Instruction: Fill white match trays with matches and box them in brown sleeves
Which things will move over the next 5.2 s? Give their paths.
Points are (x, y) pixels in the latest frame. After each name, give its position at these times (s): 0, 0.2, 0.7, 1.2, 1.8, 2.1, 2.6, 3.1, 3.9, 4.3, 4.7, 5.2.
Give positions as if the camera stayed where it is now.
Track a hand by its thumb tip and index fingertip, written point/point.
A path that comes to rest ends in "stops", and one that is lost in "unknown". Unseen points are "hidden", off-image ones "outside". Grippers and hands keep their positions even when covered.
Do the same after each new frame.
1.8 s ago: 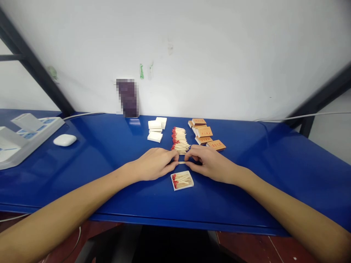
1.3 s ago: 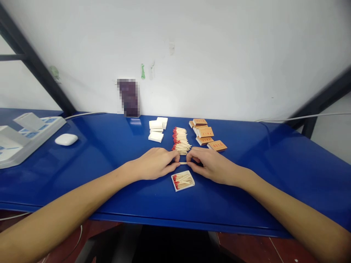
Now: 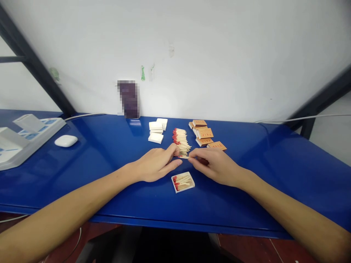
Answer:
white match tray: (183, 182) (183, 182) (183, 183) (185, 181) (187, 179) (187, 178) (187, 175) (184, 176) (184, 173) stops
small bunch of red-tipped matches: (184, 157) (183, 165) hidden hidden hidden hidden hidden hidden hidden hidden hidden hidden
left hand: (181, 160)/(176, 160) (179, 155)/(175, 160) (179, 158)/(177, 159) (179, 157)/(178, 155) (179, 160)/(178, 159) (179, 161)/(178, 160) (178, 162)/(177, 163) (178, 161)/(175, 165) (181, 175)/(181, 174) (181, 175)/(179, 172) stops
right hand: (190, 160)/(190, 165) (190, 168)/(191, 173) (188, 188)/(182, 179) (189, 187)/(182, 181) (191, 188)/(192, 184) (192, 185)/(192, 183) (191, 183)/(184, 177) (189, 183)/(182, 179) (189, 179)/(182, 175) (188, 178)/(182, 174) (187, 177)/(187, 178) (188, 177)/(183, 180)

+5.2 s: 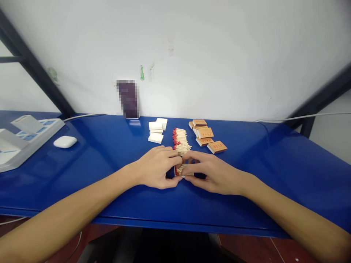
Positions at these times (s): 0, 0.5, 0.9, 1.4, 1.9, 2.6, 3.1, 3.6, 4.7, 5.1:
white match tray: (184, 171) (185, 172) (184, 171) (184, 170) (183, 170) (184, 171) (185, 170) (184, 170) (181, 178) (181, 182)
left hand: (181, 177)/(178, 169) (182, 178)/(178, 171) (182, 178)/(177, 171) (181, 177)/(176, 170) (181, 177)/(178, 172) (185, 180)/(179, 170) (173, 157)/(172, 161) (172, 156)/(172, 159) (169, 151)/(174, 152) (171, 154)/(173, 154)
right hand: (188, 177)/(184, 180) (188, 179)/(183, 177) (188, 177)/(184, 178) (188, 177)/(184, 180) (187, 177)/(184, 176) (188, 177)/(183, 176) (191, 175)/(181, 177) (190, 177)/(184, 176) (188, 187)/(176, 174) (188, 177)/(178, 169)

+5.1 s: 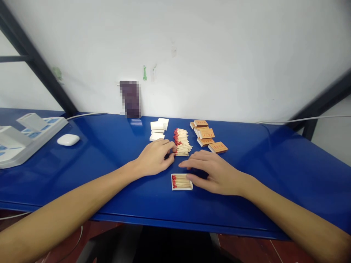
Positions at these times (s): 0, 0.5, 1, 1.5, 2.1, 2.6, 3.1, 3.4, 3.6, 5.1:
left hand: (172, 154)/(174, 154) (174, 155)/(174, 155) (174, 154)/(174, 155) (173, 156)/(174, 157) (172, 158)/(175, 158) (173, 159)/(174, 160) (174, 162)/(174, 163) (175, 163)/(174, 164) (176, 163)/(174, 164) (174, 159)/(175, 162)
right hand: (189, 177)/(180, 169) (189, 163)/(182, 157) (190, 162)/(183, 155) (190, 162)/(182, 156) (190, 163)/(183, 159) (189, 164)/(183, 161) (190, 163)/(181, 157) (191, 161)/(188, 163) (191, 162)/(190, 165) (193, 159)/(187, 161)

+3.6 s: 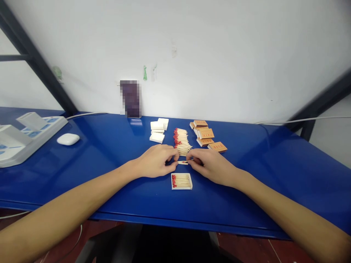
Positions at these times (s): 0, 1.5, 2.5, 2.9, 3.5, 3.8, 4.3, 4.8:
left hand: (175, 163)/(174, 164) (174, 159)/(175, 162) (174, 154)/(174, 158) (172, 155)/(175, 157) (173, 159)/(175, 156) (172, 156)/(175, 156) stops
right hand: (191, 162)/(190, 165) (192, 159)/(187, 160) (192, 161)/(190, 162) (192, 161)/(190, 163) (189, 161)/(189, 163) (189, 162)/(189, 165) (192, 158)/(184, 157) (192, 159)/(183, 157)

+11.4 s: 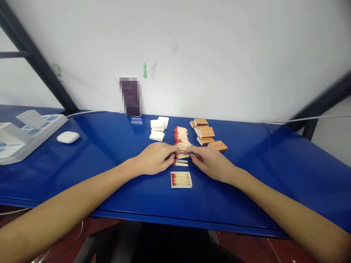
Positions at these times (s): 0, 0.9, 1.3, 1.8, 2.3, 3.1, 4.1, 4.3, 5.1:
left hand: (173, 155)/(177, 157) (173, 156)/(177, 157) (172, 156)/(178, 156) (173, 156)/(178, 157) (173, 156)/(176, 158) (173, 156)/(176, 158) (183, 166)/(176, 159) (182, 166)/(176, 159) (180, 163)/(176, 160)
right hand: (192, 155)/(184, 156) (189, 154)/(186, 157) (191, 153)/(185, 154) (189, 155)/(185, 157) (191, 159)/(183, 157) (190, 158)/(185, 159) (184, 165)/(184, 160) (185, 164)/(183, 160) (187, 162)/(184, 161)

